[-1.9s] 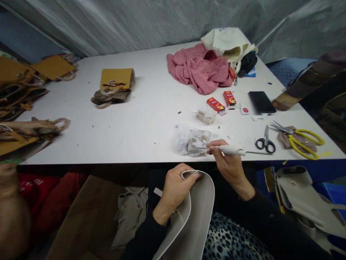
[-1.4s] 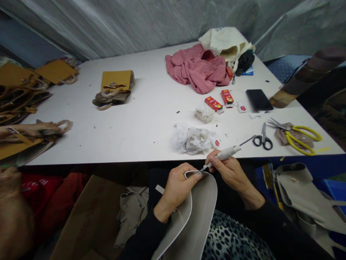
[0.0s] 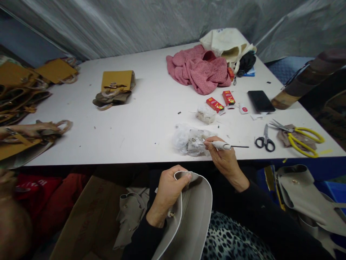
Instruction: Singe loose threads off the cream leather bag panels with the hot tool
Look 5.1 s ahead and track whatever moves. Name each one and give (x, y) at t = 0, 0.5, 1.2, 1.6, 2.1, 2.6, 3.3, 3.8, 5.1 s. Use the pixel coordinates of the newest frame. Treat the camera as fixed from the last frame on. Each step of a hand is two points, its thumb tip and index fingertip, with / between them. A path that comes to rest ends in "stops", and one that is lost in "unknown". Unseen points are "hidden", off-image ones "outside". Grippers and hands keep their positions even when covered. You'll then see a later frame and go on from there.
white-wrapped hot tool: (222, 146) (213, 142) (229, 167) (236, 206) (241, 210) (241, 198) (248, 212) (227, 211) hidden
cream leather bag panel: (189, 217) (188, 221) (191, 232) (191, 236) (192, 244) (192, 250) (192, 245) (200, 254) hidden
left hand: (192, 175)/(190, 178) (192, 178)/(190, 181) (199, 185)/(199, 186) (197, 187)/(195, 187) (199, 191)/(195, 188) (199, 192)/(195, 190) (203, 194)/(201, 192) (222, 205)/(207, 200) (211, 214)/(208, 211)
right hand: (205, 143)/(204, 144) (200, 142)/(201, 145) (209, 172)/(206, 179) (208, 201)/(204, 200) (213, 204)/(210, 205) (216, 197)/(216, 201) (228, 192)/(218, 187) (210, 201)/(209, 196) unknown

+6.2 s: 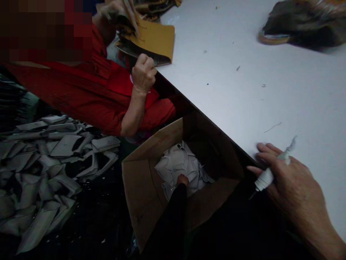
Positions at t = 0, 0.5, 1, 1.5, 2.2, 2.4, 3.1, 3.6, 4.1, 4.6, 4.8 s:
white-wrapped hot tool: (270, 173) (267, 171) (265, 170) outside hidden hidden hidden hidden hidden hidden hidden
cream leather bag panel: hidden (176, 153) (182, 169) outside hidden hidden hidden hidden hidden outside outside

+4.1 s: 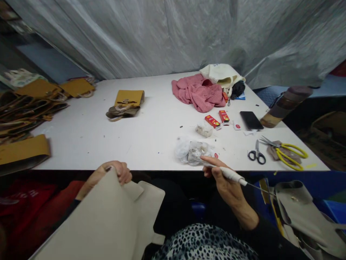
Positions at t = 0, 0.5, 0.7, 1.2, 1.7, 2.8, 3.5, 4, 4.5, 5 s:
white-wrapped hot tool: (230, 174) (234, 159) (238, 162) (222, 158) (224, 157) (213, 161) (219, 155) (217, 155) (220, 154) (225, 160)
cream leather bag panel: (105, 220) (191, 201) (194, 193) (201, 189) (199, 190) (196, 191) (196, 192) (197, 192) (197, 194) (196, 196)
small white glue bottle with red label: (216, 155) (216, 155) (216, 155) (216, 155) (217, 154) (207, 157) (212, 151) (213, 150) stops
left hand: (130, 176)/(131, 178) (193, 183)/(191, 187) (193, 176)/(191, 182) (200, 173)/(196, 180) (199, 175)/(195, 181) (196, 174)/(192, 181) stops
right hand: (213, 166)/(202, 159) (218, 152)/(215, 154) (227, 151)/(222, 148) (215, 155)/(215, 148) (214, 156)/(214, 151) (209, 157)/(203, 151) (212, 151)/(211, 149) (213, 151)/(209, 144) (214, 150)/(214, 140) (206, 155)/(207, 156)

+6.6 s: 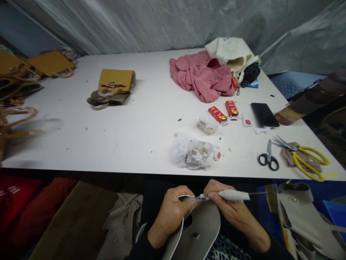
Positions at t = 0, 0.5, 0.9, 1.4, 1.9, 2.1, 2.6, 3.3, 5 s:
white-wrapped hot tool: (231, 195) (242, 172) (226, 165) (226, 167) (218, 177) (218, 178) (220, 239) (272, 253) (196, 228)
cream leather bag panel: (195, 230) (194, 222) (190, 221) (186, 230) (188, 237) (188, 235) (187, 240) outside (141, 249)
left hand: (198, 202)/(194, 206) (193, 190)/(189, 194) (188, 187)/(184, 190) (188, 191)/(185, 193) (191, 195)/(188, 195) (191, 194)/(188, 194) (191, 196)/(188, 197) (185, 222)/(178, 218) unknown
right hand: (208, 191)/(207, 202) (219, 163)/(215, 165) (206, 158)/(205, 161) (209, 168)/(205, 177) (202, 177)/(200, 187) (201, 180)/(199, 188) (198, 219)/(195, 214) (240, 220)/(231, 213) (191, 231)/(192, 227)

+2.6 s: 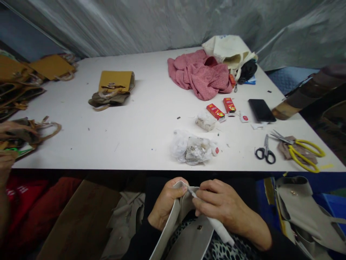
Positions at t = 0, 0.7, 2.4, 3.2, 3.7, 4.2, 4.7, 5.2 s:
white-wrapped hot tool: (217, 225) (264, 235) (195, 217) outside (179, 231) (189, 214) (242, 172) (224, 161)
cream leather bag panel: (187, 227) outside (144, 236) outside outside outside (150, 241) (172, 222)
left hand: (190, 187)/(187, 189) (184, 210)/(178, 208) unknown
right hand: (197, 208)/(194, 204) (235, 207)/(227, 201) (190, 220)/(191, 215) outside (164, 226)/(166, 224) (173, 209)/(180, 199) (222, 162)/(218, 158) (206, 156)/(205, 157)

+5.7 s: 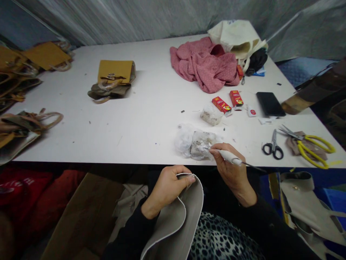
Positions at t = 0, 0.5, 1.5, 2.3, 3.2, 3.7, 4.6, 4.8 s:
white-wrapped hot tool: (229, 157) (232, 168) (243, 157) (218, 144) (219, 170) (215, 169) (230, 254) outside
cream leather bag panel: (177, 220) (184, 223) (176, 210) (170, 226) (175, 241) (173, 244) (171, 255) outside
left hand: (194, 178)/(193, 179) (199, 181)/(199, 183) (185, 173)/(183, 176) (174, 183)/(174, 185) (188, 192)/(187, 193) (189, 193)/(188, 193) (191, 200)/(189, 198) (195, 203)/(191, 202)
right hand: (211, 151)/(211, 152) (213, 167)/(209, 173) (223, 150)/(219, 151) (204, 145)/(207, 147) (200, 175)/(198, 183) (196, 176)/(196, 184) (207, 233)/(206, 238) (212, 238)/(208, 240)

